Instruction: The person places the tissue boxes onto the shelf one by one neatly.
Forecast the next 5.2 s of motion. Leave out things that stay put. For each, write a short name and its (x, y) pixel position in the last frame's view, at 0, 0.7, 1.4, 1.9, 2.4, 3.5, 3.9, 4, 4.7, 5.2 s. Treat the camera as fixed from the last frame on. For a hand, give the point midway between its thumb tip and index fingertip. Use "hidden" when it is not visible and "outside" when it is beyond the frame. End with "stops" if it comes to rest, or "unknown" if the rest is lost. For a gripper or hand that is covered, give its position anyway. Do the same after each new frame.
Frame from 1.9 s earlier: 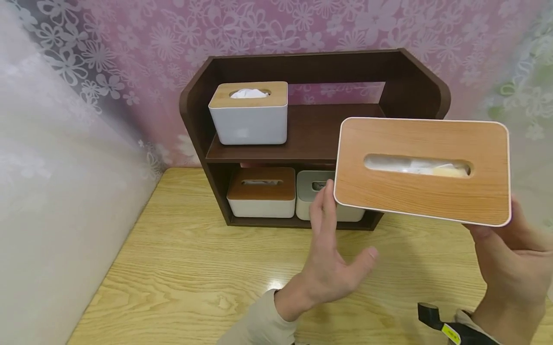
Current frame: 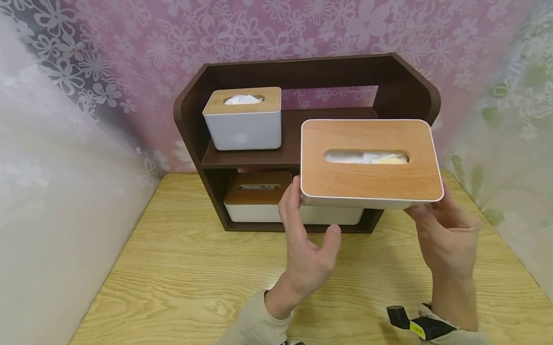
large white tissue box with wooden lid: (371, 163) (367, 158) (366, 153) (364, 148) (360, 145) (359, 143) (359, 143) (358, 142) (352, 136) (349, 130)
left hand: (322, 201) (321, 202) (321, 197) (319, 192) (314, 188) (314, 188) (314, 187) (314, 186) (307, 168) (307, 160)
right hand: (428, 191) (421, 187) (420, 188) (415, 191) (403, 194) (406, 194) (408, 192) (408, 191) (406, 180) (399, 171)

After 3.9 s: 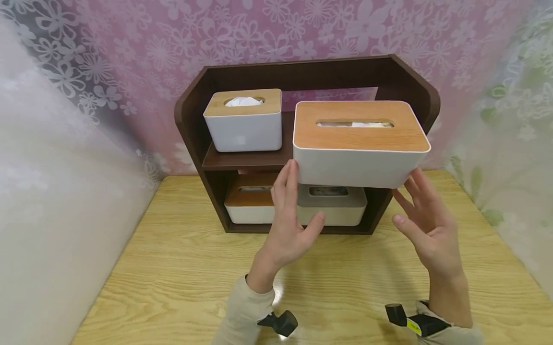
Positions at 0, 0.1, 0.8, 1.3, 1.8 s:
large white tissue box with wooden lid: (359, 144) (358, 143) (352, 137) (349, 131) hidden
left hand: (314, 188) (314, 187) (308, 169) (307, 161) unknown
right hand: (408, 193) (408, 192) (406, 181) (399, 172) unknown

